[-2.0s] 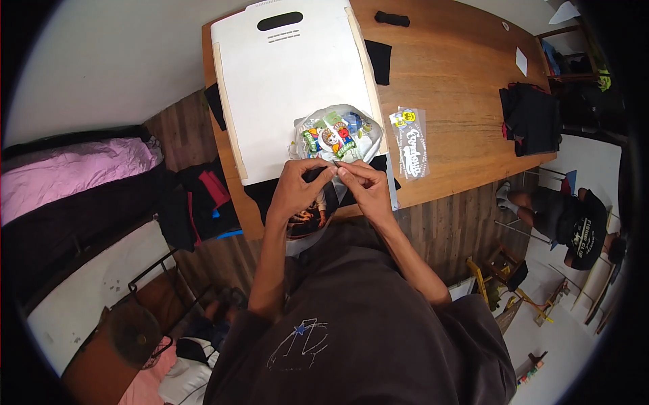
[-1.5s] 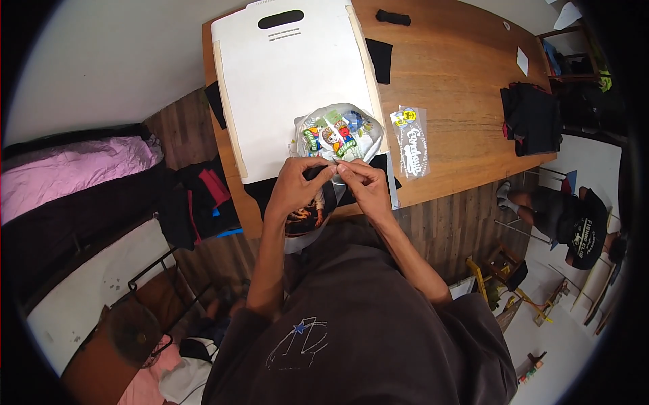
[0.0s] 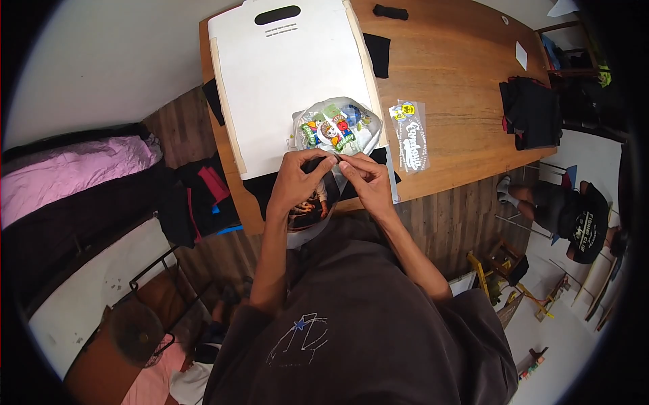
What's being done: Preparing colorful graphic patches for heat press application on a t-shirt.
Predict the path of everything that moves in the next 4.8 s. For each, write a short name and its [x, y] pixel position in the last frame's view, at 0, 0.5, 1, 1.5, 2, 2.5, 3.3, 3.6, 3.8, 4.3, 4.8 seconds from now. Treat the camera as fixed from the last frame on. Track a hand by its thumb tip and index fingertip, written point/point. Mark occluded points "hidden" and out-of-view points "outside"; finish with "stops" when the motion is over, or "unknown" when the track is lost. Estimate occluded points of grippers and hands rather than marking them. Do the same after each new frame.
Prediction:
clear transfer film with black and orange graphic: [312, 208] [314, 208] [312, 207] [313, 207] [314, 208] [313, 209] [313, 209] [314, 207] [313, 206] [316, 200] [336, 179]
small black thread snips: [345, 159] [341, 156] [341, 158] [345, 158] [344, 160] [345, 160] [344, 157] [350, 154] [356, 142] [371, 147] [361, 152]
right hand: [339, 164]/[335, 153] [337, 161]/[333, 150] [337, 161]/[332, 154] [341, 162]/[337, 153] [340, 165]/[336, 156] [341, 165]/[336, 155] [341, 163]/[336, 154] [350, 158]/[341, 150] [356, 146]/[345, 137] [345, 150]/[344, 141] [334, 161]/[336, 157]

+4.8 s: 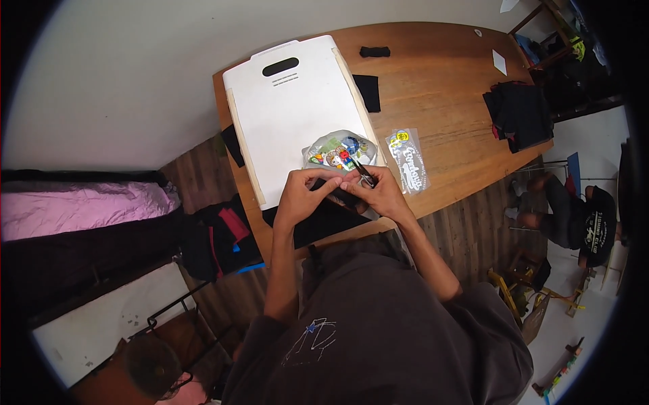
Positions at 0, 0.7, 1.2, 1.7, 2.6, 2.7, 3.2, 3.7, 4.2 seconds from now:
clear transfer film with black and orange graphic: [345, 200] [353, 214] [353, 220] [356, 215] [356, 219] [357, 219] [355, 214] [352, 217] [345, 206]
small black thread snips: [364, 174] [367, 192] [363, 192] [363, 192] [361, 194] [362, 194] [362, 183] [364, 183] [354, 171]
left hand: [335, 177]/[336, 172] [341, 184]/[341, 182] [342, 188]/[341, 187] [341, 188]/[340, 185] [343, 190]/[340, 190] [343, 191]/[341, 192] [342, 187]/[341, 187] [343, 191]/[341, 190] [334, 184]/[333, 185]
right hand: [342, 184]/[343, 182] [351, 191]/[346, 181] [348, 192]/[343, 180] [346, 191]/[342, 180] [346, 192]/[341, 183] [346, 191]/[341, 183] [348, 183]/[342, 176] [341, 182]/[340, 179] [351, 162]/[339, 162]

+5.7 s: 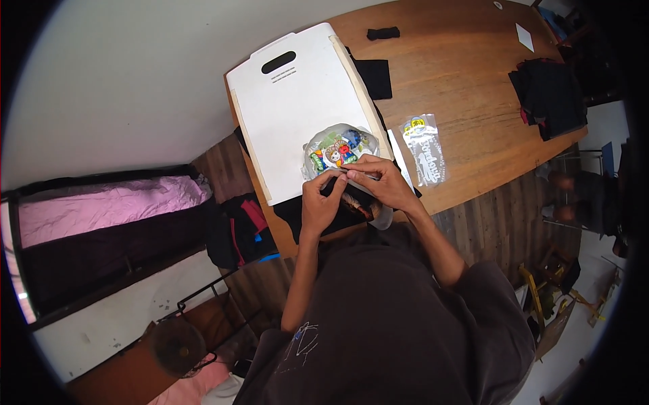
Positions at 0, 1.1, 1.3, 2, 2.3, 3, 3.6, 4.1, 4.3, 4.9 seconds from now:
right hand: [347, 171]/[340, 164] [349, 179]/[347, 175] [348, 179]/[346, 176] [348, 179]/[342, 170] [348, 178]/[343, 170] [347, 175]/[342, 168] [350, 166]/[350, 154] [348, 181]/[343, 168] stops

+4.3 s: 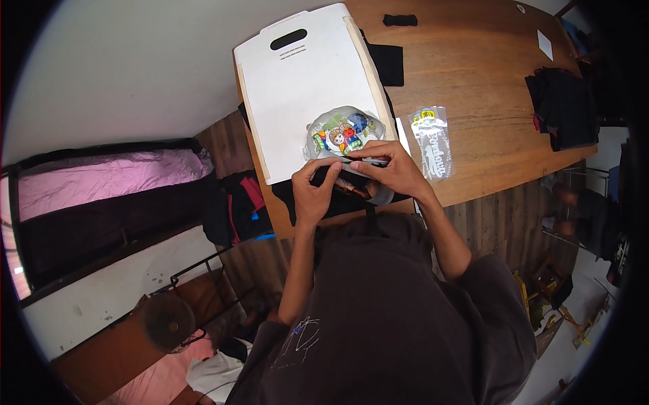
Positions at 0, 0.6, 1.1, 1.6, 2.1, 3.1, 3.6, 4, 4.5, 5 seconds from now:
small black thread snips: [369, 160] [370, 160] [371, 161] [373, 161] [374, 162] [369, 162] [370, 161] [374, 147] [376, 136] [370, 153]
right hand: [350, 166]/[345, 154] [352, 168]/[348, 156] [352, 166]/[349, 157] [354, 167]/[351, 156] [356, 168]/[352, 157] [350, 165]/[347, 155] [350, 166]/[346, 156] [354, 146]/[349, 141] [348, 149]/[347, 140] [349, 154]/[341, 141]

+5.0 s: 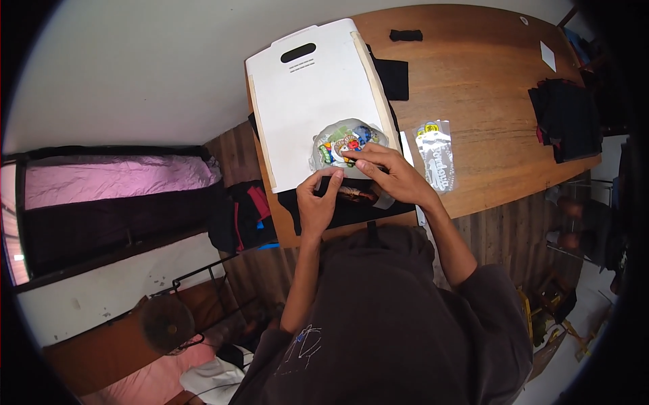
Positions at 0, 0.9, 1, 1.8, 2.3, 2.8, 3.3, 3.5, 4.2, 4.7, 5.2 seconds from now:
left hand: [338, 169]/[339, 166] [346, 171]/[345, 170] [346, 171]/[345, 171] [344, 171]/[344, 171] [342, 172]/[342, 172] [345, 173]/[345, 170] [347, 174]/[347, 171] [348, 174]/[347, 173] [349, 175]/[347, 175] [352, 174]/[352, 173] [346, 170]/[349, 171]
right hand: [354, 166]/[347, 153] [353, 172]/[349, 167] [353, 173]/[349, 167] [349, 172]/[345, 166] [351, 155]/[347, 158] [355, 175]/[350, 168] [355, 174]/[350, 166] [356, 173]/[352, 167] [353, 174]/[348, 166] [355, 163]/[351, 157] [358, 172]/[353, 162]

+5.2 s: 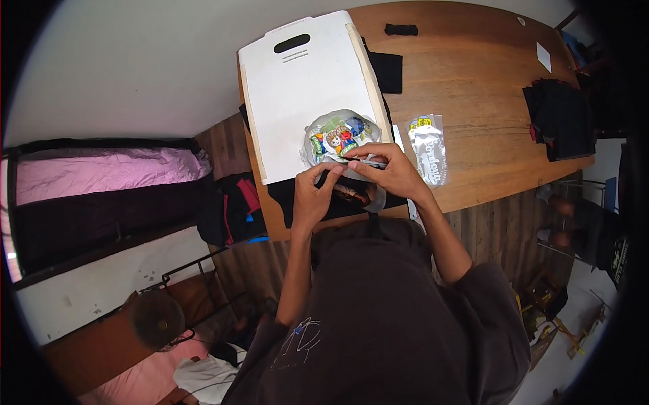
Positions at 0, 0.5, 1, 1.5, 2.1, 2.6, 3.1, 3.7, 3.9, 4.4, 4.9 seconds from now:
clear transfer film with black and orange graphic: [357, 191] [347, 197] [347, 200] [349, 195] [355, 194] [357, 198] [356, 195] [348, 204] stops
small black thread snips: [367, 162] [365, 168] [364, 169] [365, 160] [370, 138] [367, 159] [363, 162] [364, 169] stops

